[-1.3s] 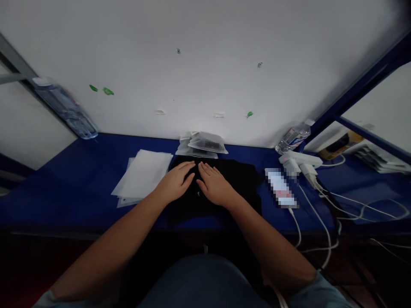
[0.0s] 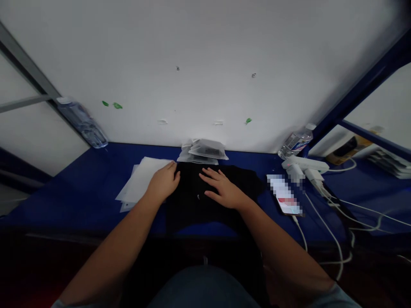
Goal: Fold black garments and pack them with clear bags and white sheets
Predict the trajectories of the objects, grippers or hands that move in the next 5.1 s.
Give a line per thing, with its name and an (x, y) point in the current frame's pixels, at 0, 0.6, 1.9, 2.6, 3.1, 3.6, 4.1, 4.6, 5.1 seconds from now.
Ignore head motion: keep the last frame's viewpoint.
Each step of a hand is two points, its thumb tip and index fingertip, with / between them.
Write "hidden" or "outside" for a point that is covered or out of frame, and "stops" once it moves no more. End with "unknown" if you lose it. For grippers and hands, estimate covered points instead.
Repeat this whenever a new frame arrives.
small folded black garment: (204, 185) (204, 185) (214, 187) (219, 182) (223, 178) (217, 180) (211, 182) stops
frosted plastic zip bag: (144, 178) (145, 178) (149, 180) (189, 183) (187, 179) (187, 179) (185, 179) stops
left hand: (179, 171)/(179, 164) (168, 173)/(169, 175) (162, 175)/(162, 176) (200, 177)/(200, 181) (198, 182)/(204, 172) (201, 176)/(205, 170) (198, 171)/(202, 166) (199, 171)/(202, 166) (196, 168)/(200, 162)
right hand: (204, 192)/(199, 174) (211, 169)/(210, 162) (206, 178)/(209, 176) (223, 181)/(221, 181) (229, 179)/(221, 170) unknown

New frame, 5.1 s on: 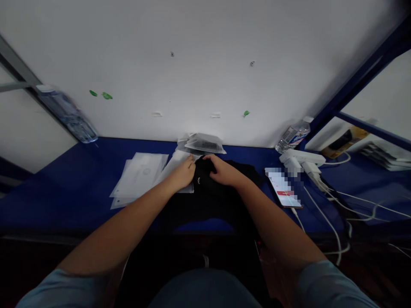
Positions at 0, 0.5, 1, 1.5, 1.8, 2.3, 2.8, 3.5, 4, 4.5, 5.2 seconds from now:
frosted plastic zip bag: (179, 170) (180, 171) (179, 171) (181, 169) (181, 168) (183, 166) (181, 166) (184, 163) (184, 164) (185, 167) (183, 163)
left hand: (193, 162)/(196, 156) (196, 169)/(201, 160) (193, 173)/(200, 164) unknown
right hand: (213, 173)/(200, 160) (207, 172)/(198, 164) (199, 187)/(196, 183) (197, 193)/(194, 190) (198, 192)/(196, 189) (194, 189)/(195, 188) (208, 173)/(219, 176) (210, 169)/(210, 165) (210, 166)/(211, 163) unknown

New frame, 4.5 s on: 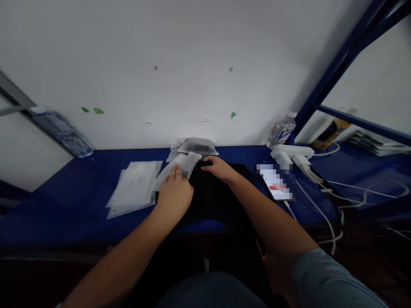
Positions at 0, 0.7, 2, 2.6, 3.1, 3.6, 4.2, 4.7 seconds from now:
small folded black garment: (201, 175) (201, 176) (198, 177) (197, 174) (194, 180) (197, 171) (196, 176) (199, 177)
left hand: (186, 185)/(186, 178) (192, 168)/(193, 164) (179, 184)/(179, 176) (181, 185)/(177, 178) (175, 192)/(181, 174) (177, 179)/(187, 169) (183, 187)/(191, 174) unknown

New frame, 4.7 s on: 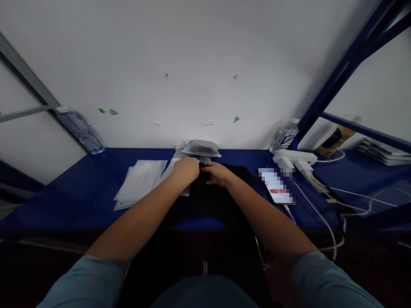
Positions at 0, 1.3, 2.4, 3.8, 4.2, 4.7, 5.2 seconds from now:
small folded black garment: (201, 176) hidden hidden (194, 183) (194, 185) stops
frosted plastic zip bag: hidden (177, 170) (181, 174) (194, 186) stops
right hand: (200, 170)/(199, 167) (198, 175)/(194, 172) (191, 178)/(193, 171) (202, 172)/(197, 166) (194, 174)/(195, 170) (204, 165)/(206, 162) (202, 160)/(204, 166)

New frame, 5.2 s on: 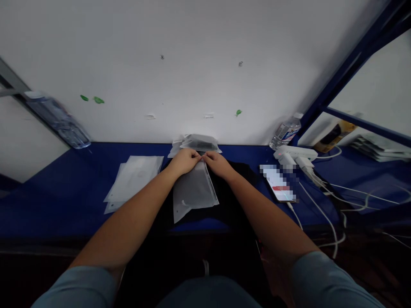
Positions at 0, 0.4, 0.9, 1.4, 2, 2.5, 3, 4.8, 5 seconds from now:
small folded black garment: (195, 186) (194, 186) (194, 183) (191, 174) hidden hidden hidden (190, 185) (189, 182)
frosted plastic zip bag: (194, 187) (193, 188) (193, 185) (191, 177) (189, 173) (186, 174) (185, 172) (189, 186) (188, 183)
left hand: (202, 158)/(200, 163) (199, 155)/(199, 160) (195, 154)/(193, 159) (211, 199)/(216, 180) (202, 184)/(207, 169) (204, 183)/(208, 168) (204, 183)/(208, 168) (201, 156)/(197, 161) unknown
right hand: (202, 156)/(205, 163) (200, 161)/(207, 167) (202, 165)/(210, 173) (204, 168)/(210, 177) (206, 178)/(205, 174) (204, 182)/(203, 181) (201, 180)/(207, 174) (195, 163)/(204, 171) (196, 167)/(205, 172)

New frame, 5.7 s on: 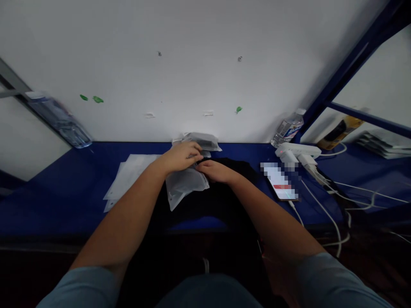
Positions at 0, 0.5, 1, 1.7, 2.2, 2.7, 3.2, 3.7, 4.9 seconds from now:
small folded black garment: (187, 181) (185, 182) (180, 180) (182, 180) (183, 183) (186, 167) (224, 131) (210, 138) (219, 140)
frosted plastic zip bag: (186, 182) (184, 185) (180, 182) (182, 182) (183, 185) (185, 167) (223, 131) (210, 138) (219, 140)
left hand: (199, 157)/(199, 159) (195, 165)/(193, 170) (192, 162)/(191, 165) (175, 150)/(174, 158) (182, 148)/(186, 156) (147, 133)/(162, 143) (197, 169)/(195, 171) (197, 171)/(196, 172) (194, 187)/(193, 171)
right hand: (193, 168)/(200, 177) (192, 169)/(200, 176) (200, 185)/(214, 186) (197, 175)/(204, 182) (206, 189)/(183, 168) (203, 174)/(190, 159) (229, 137)/(229, 129) (219, 151)/(216, 132) (211, 189)/(212, 173)

